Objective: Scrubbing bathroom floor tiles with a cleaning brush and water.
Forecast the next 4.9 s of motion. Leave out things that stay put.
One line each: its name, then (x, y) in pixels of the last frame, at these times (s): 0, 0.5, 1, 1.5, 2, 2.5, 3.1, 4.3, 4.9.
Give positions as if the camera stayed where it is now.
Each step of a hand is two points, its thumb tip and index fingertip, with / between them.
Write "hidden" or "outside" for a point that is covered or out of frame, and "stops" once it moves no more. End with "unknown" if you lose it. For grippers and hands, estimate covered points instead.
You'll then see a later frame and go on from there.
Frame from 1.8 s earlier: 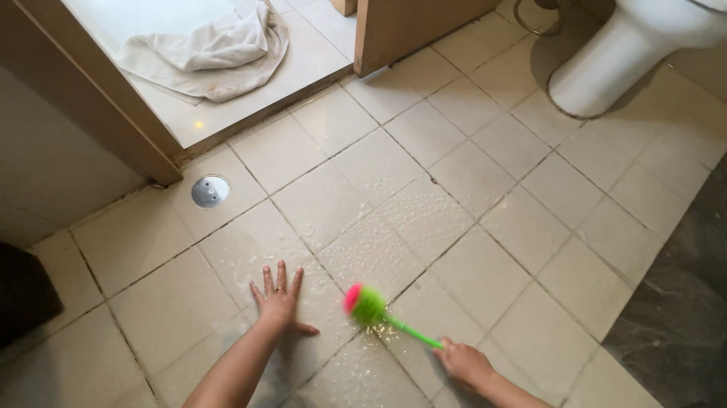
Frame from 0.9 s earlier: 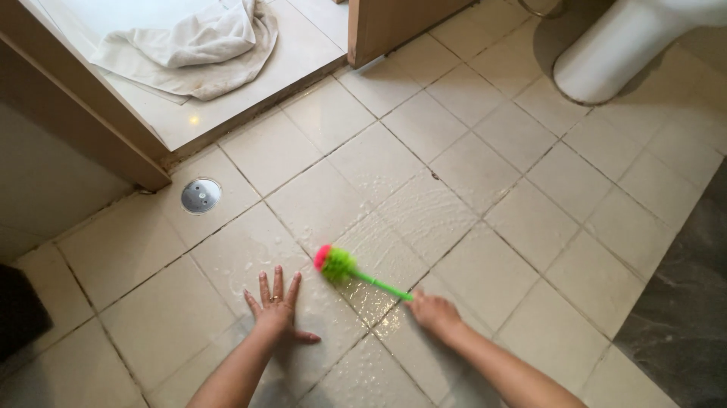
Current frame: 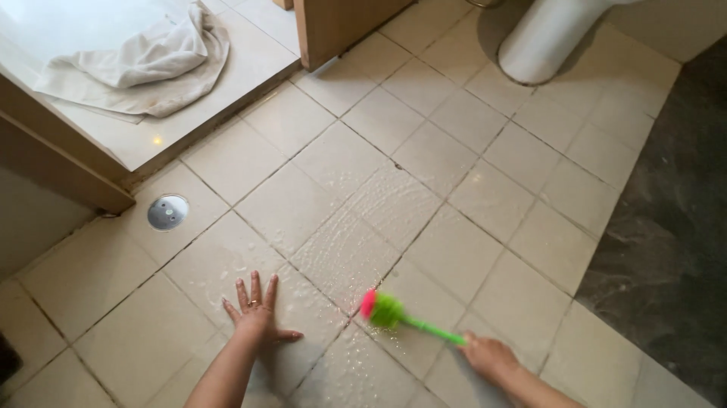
green toilet brush with pink tip: (410, 321) (465, 282) (511, 273) (476, 252) (482, 293) (454, 344) (530, 328) (533, 288) (445, 264)
left hand: (300, 341)/(272, 275) (295, 338)/(267, 273) (293, 339)/(266, 272) (294, 343)/(269, 274) (296, 338)/(269, 272) (321, 309)/(301, 268) (371, 322)/(374, 290) (372, 323)/(375, 288) (376, 325)/(377, 290)
right hand: (460, 346)/(470, 340) (494, 327)/(502, 341) (516, 317)/(519, 335) (482, 301)/(488, 315) (501, 344)/(508, 358) (490, 395)/(498, 397) (552, 376)/(558, 391) (550, 338)/(556, 350) (478, 306)/(487, 315)

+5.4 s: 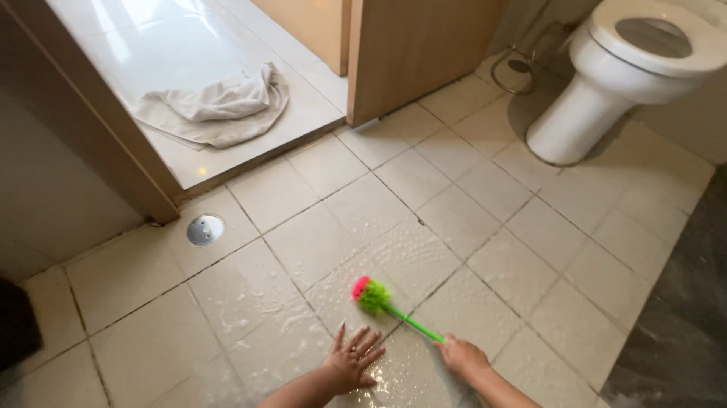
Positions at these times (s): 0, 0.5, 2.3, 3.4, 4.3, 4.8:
green toilet brush with pink tip: (396, 313) (420, 256) (501, 286) (424, 339) outside (522, 320)
left hand: (377, 384)/(384, 348) (383, 378)/(390, 343) (342, 372)/(321, 307) (343, 373)/(326, 304) (351, 354)/(354, 316) (402, 328)/(401, 297)
right hand: (442, 331)/(453, 340) (442, 291)/(450, 308) (494, 341)/(504, 355) (496, 335)/(505, 350) outside (551, 368)/(556, 381)

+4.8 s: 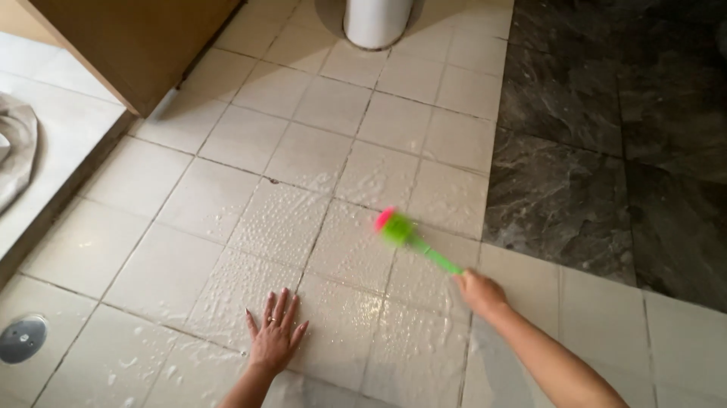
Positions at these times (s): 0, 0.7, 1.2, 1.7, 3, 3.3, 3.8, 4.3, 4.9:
green toilet brush with pink tip: (419, 244) (393, 216) (372, 228) (399, 190) (434, 139) (408, 174) (448, 166) (490, 178) (390, 220)
left hand: (305, 324)/(293, 294) (308, 214)/(303, 190) (334, 173)/(332, 153) (317, 172)/(321, 151) (309, 183)/(315, 162) (300, 187)/(304, 168) (291, 188)/(294, 169) (288, 182)/(288, 161) (286, 182)/(287, 163)
right hand: (454, 275)/(465, 281) (417, 247)/(425, 258) (399, 258)/(411, 265) (412, 221)/(420, 235) (425, 174)/(427, 189) (432, 204)/(442, 214) (454, 205)/(465, 217) (482, 218)/(484, 240) (433, 232)/(440, 242)

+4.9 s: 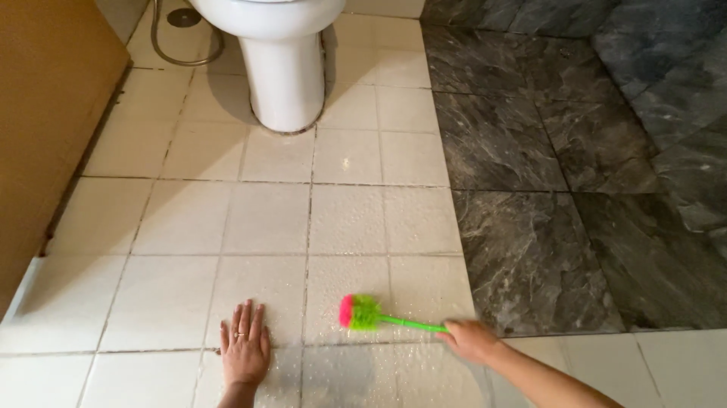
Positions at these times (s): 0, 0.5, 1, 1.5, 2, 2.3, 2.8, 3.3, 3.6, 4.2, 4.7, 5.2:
green toilet brush with pink tip: (391, 320) (330, 263) (328, 208) (276, 236) (262, 296) (314, 237) (313, 278) (359, 278) (358, 266) (308, 276) (361, 214) (410, 236)
left hand: (264, 329)/(258, 303) (266, 334)/(259, 308) (268, 343)/(261, 314) (273, 340)/(267, 313) (273, 335)/(264, 309) (273, 336)/(265, 312) (271, 326)/(264, 305) (273, 321)/(265, 301) (272, 332)/(264, 309) (229, 356)/(211, 335) (226, 362)/(206, 341) (226, 356)/(204, 340)
right hand: (442, 323)/(451, 328) (374, 280)/(386, 285) (337, 249)/(345, 260) (308, 265)/(318, 273) (310, 296)/(325, 293) (346, 270)/(355, 277) (361, 286)/(373, 290) (404, 294)/(414, 293) (397, 294)/(406, 298) (355, 290)/(369, 294) (376, 248)/(385, 265) (428, 271)/(437, 289)

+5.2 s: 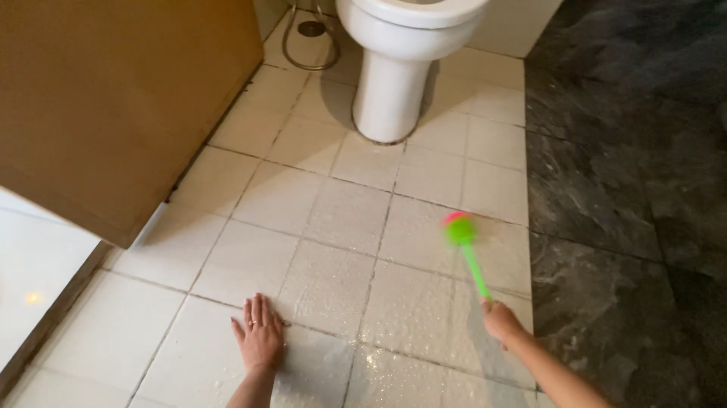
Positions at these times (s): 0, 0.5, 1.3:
green toilet brush with pink tip: (470, 257) (491, 310) (446, 274)
left hand: (275, 316)/(261, 296) (381, 320)/(388, 295) (314, 304)/(306, 281)
right hand: (481, 298)/(486, 319) (520, 359)/(529, 376) (470, 319)/(474, 332)

